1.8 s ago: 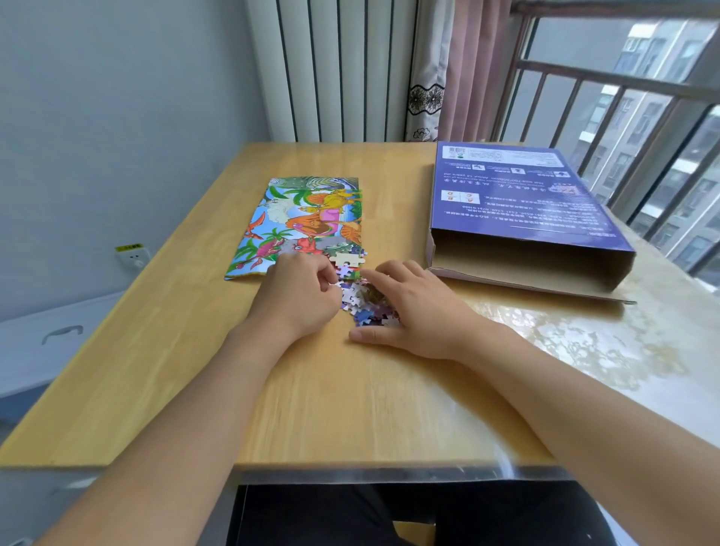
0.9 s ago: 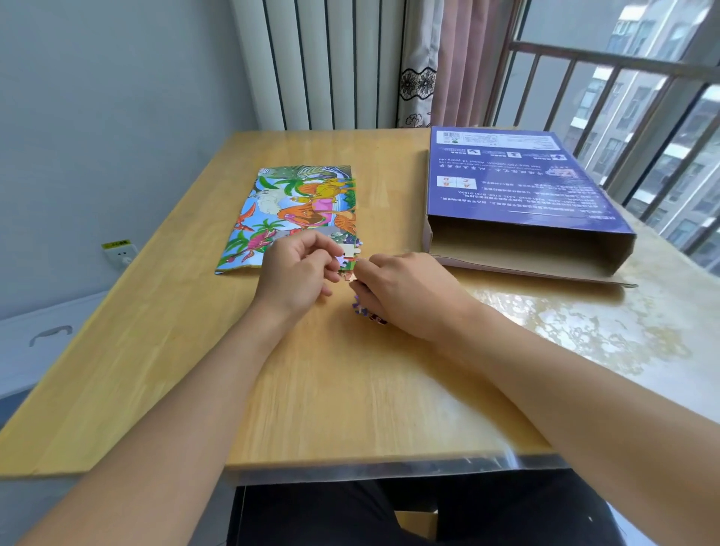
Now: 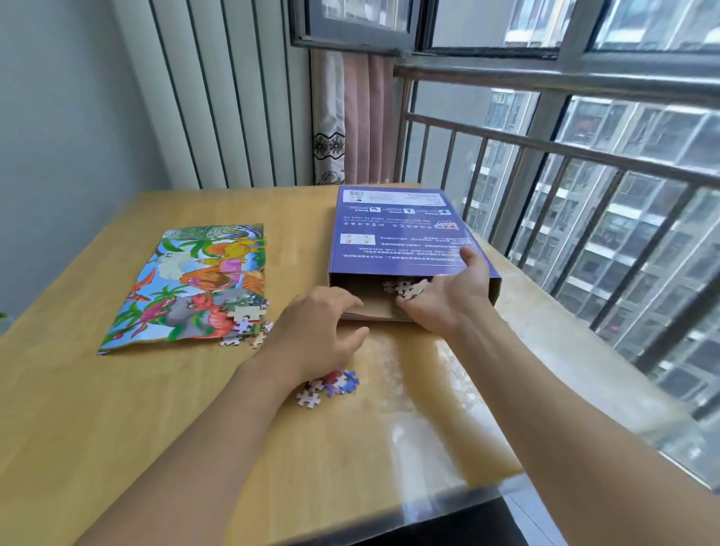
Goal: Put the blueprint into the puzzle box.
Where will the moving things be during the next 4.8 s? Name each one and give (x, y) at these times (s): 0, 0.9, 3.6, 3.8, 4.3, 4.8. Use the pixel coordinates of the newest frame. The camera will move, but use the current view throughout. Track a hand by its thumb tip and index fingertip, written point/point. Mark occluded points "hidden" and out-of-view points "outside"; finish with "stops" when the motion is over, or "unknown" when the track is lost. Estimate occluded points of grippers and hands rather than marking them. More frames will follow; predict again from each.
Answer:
bunch of jigsaw puzzle pieces: (407, 289) (328, 378) outside outside (340, 431) (375, 317)
left hand: (367, 327)/(363, 301) (342, 314)/(351, 313) unknown
right hand: (455, 240)/(413, 238) (402, 293)/(400, 284) (287, 516)/(240, 476) outside/(241, 543) unknown

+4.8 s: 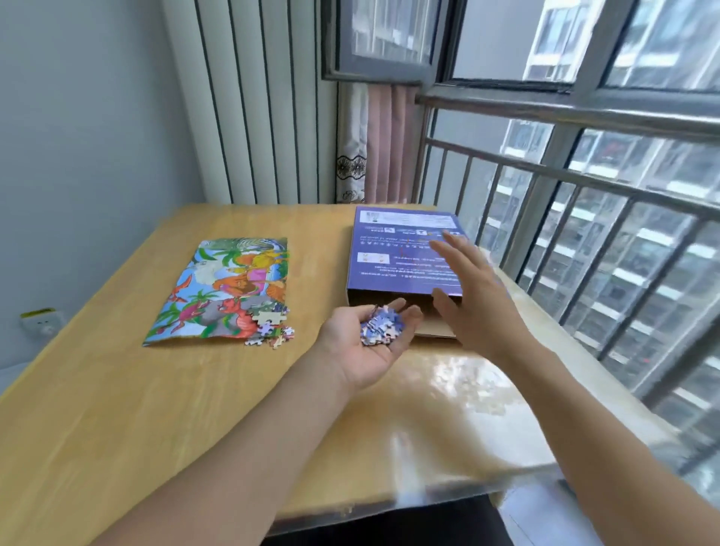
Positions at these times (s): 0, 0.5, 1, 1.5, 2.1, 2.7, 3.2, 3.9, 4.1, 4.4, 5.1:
purple cardboard puzzle box: (403, 259) (418, 247) (419, 242) (412, 275) (412, 275) (412, 275) (412, 275) (412, 275) (412, 275) (412, 275) (419, 270)
colorful dinosaur picture sheet: (225, 290) (225, 290) (225, 290) (225, 290) (221, 283) (217, 283) (211, 279) (212, 283) (212, 284) (224, 290) (222, 289)
bunch of jigsaw puzzle pieces: (381, 326) (403, 291) (269, 326) (269, 326) (263, 329) (273, 326) (264, 319) (270, 325) (292, 322) (389, 321) (390, 316)
left hand: (384, 311)/(411, 307) (390, 284)/(395, 277) (374, 241)/(391, 243) (232, 313)/(249, 300) (240, 331)/(243, 308) (225, 313)/(225, 325) (198, 295)/(202, 300) (236, 308)/(238, 304) (239, 313)/(239, 308) (262, 325)/(256, 302) (363, 334)/(355, 291)
right hand: (434, 290)/(430, 239) (467, 271)/(457, 275) (473, 249)/(465, 259) (408, 305)/(399, 288) (240, 357)/(248, 307) (281, 305)/(275, 301) (256, 330)/(264, 300) (275, 317)/(274, 318) (305, 292)/(291, 294) (386, 310)/(376, 310) (432, 273)/(406, 289)

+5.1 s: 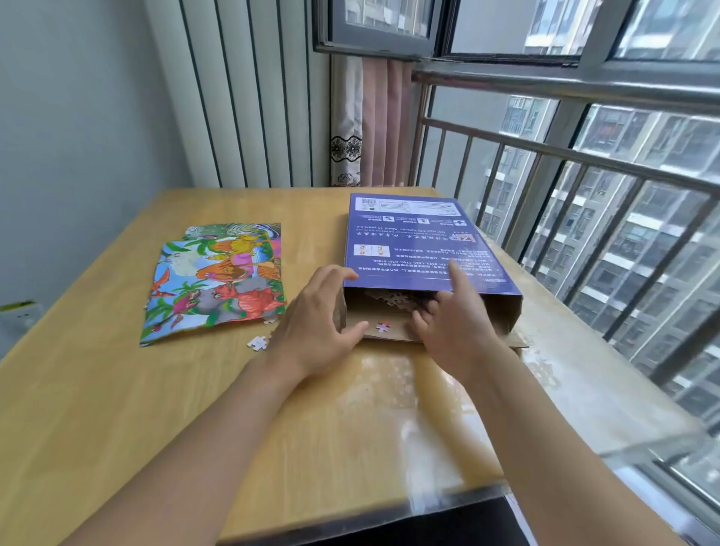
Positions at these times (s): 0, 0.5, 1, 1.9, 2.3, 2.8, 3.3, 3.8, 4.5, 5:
colorful dinosaur picture sheet: (216, 284) (216, 284) (190, 268) (215, 280) stops
bunch of jigsaw puzzle pieces: (396, 304) (396, 304) (261, 340) (291, 358) (293, 366) (291, 366) (383, 307) (400, 311) (290, 367) (283, 370)
left hand: (368, 324)/(358, 278) (253, 321)/(256, 279) (217, 292)/(223, 290) (260, 383)/(263, 338) (272, 372)/(270, 359) (268, 374)/(277, 342) (251, 345)/(265, 334) (386, 303)/(387, 295) (287, 376)/(285, 348) (283, 375)/(281, 352)
right hand: (441, 257)/(412, 275) (368, 315)/(379, 316) (223, 352)/(259, 310) (303, 383)/(289, 336) (309, 376)/(301, 356) (308, 377)/(306, 359) (373, 309)/(379, 305) (423, 310)/(424, 299) (303, 373)/(306, 351) (302, 377)/(306, 364)

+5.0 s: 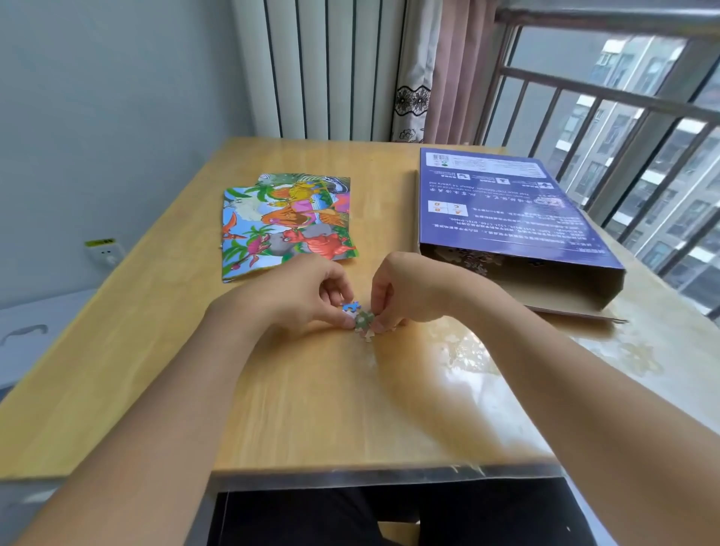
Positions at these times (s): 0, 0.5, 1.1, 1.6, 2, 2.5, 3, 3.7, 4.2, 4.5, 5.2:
bunch of jigsaw puzzle pieces: (361, 319) (365, 321) (370, 321) (488, 269) (511, 265) stops
left hand: (355, 325)/(353, 303) (353, 333)/(352, 323) (350, 334)/(350, 305) (464, 282)/(447, 259) (435, 276)/(447, 244) (374, 289)/(375, 269) (354, 307)/(352, 302) (371, 342)/(378, 335) (408, 494)/(417, 467) (451, 400)/(445, 400) (442, 301)/(443, 297)
right hand: (375, 330)/(379, 317) (363, 343)/(360, 311) (377, 336)/(383, 319) (485, 273)/(483, 268) (505, 272)/(505, 253) (440, 285)/(443, 277) (391, 345)/(383, 330) (399, 359)/(390, 354) (453, 482)/(443, 466) (481, 399)/(478, 390) (458, 293)/(457, 287)

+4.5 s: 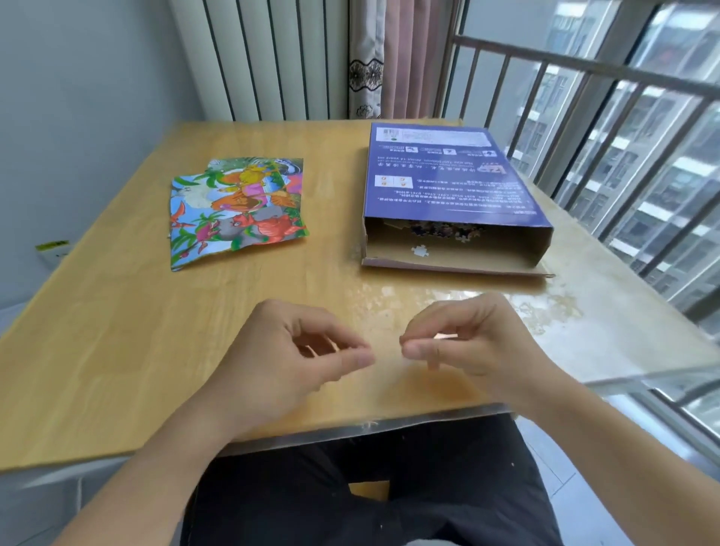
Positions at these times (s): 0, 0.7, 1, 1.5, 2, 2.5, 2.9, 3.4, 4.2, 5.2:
colorful dinosaur picture sheet: (236, 214) (236, 214) (236, 214) (238, 201) (239, 203) (294, 223) (356, 154) (391, 230) (508, 343) (451, 297)
green zebra picture sheet: (258, 164) (258, 164) (258, 164) (222, 163) (247, 165) (339, 132) outside (392, 77) (504, 252) (423, 358)
left hand: (377, 356)/(372, 356) (387, 272)/(389, 268) (294, 202)/(285, 195) (231, 224)/(197, 207) (229, 223)/(202, 216) (269, 255)/(274, 259) (307, 151)/(300, 150) (322, 179)/(312, 220) (384, 238)/(391, 222) (364, 229)/(370, 207)
right hand: (408, 353)/(407, 346) (398, 262)/(404, 258) (338, 252)/(336, 251) (264, 212)/(270, 210) (274, 217)/(285, 204) (336, 206)/(341, 194) (439, 185)/(427, 163) (455, 175)/(443, 172) (532, 304)/(532, 319) (490, 276)/(487, 280)

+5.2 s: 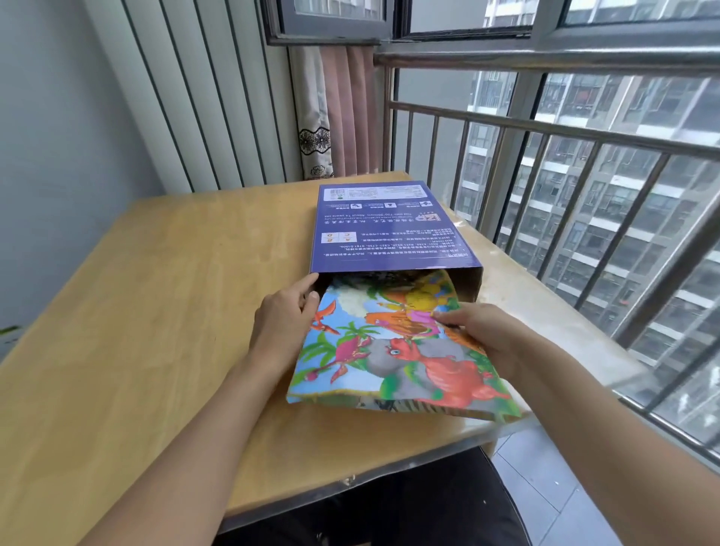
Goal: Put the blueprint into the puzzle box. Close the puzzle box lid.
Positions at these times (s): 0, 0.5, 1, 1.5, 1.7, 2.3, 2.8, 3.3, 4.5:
purple cardboard puzzle box: (389, 234) (390, 235) (391, 233) (393, 235) (392, 237) (393, 237) (389, 241) (385, 245) (338, 247)
colorful dinosaur picture sheet: (399, 343) (403, 335) (382, 319) (382, 306) (379, 295) (366, 283) (358, 284) (305, 292) (305, 292)
left hand: (312, 289)/(316, 267) (320, 284)/(322, 275) (329, 315)/(325, 281) (334, 299)/(325, 291) (322, 302)/(318, 311) (321, 291)/(320, 307) (318, 307)/(314, 308) (316, 308)/(295, 308) (276, 302)/(253, 287)
right hand: (432, 320)/(430, 323) (454, 301)/(440, 293) (421, 264)/(415, 258) (422, 297)/(412, 272) (408, 279)/(398, 267) (413, 291)/(413, 260) (408, 279)/(405, 261) (438, 281)/(436, 271) (317, 319)/(329, 304)

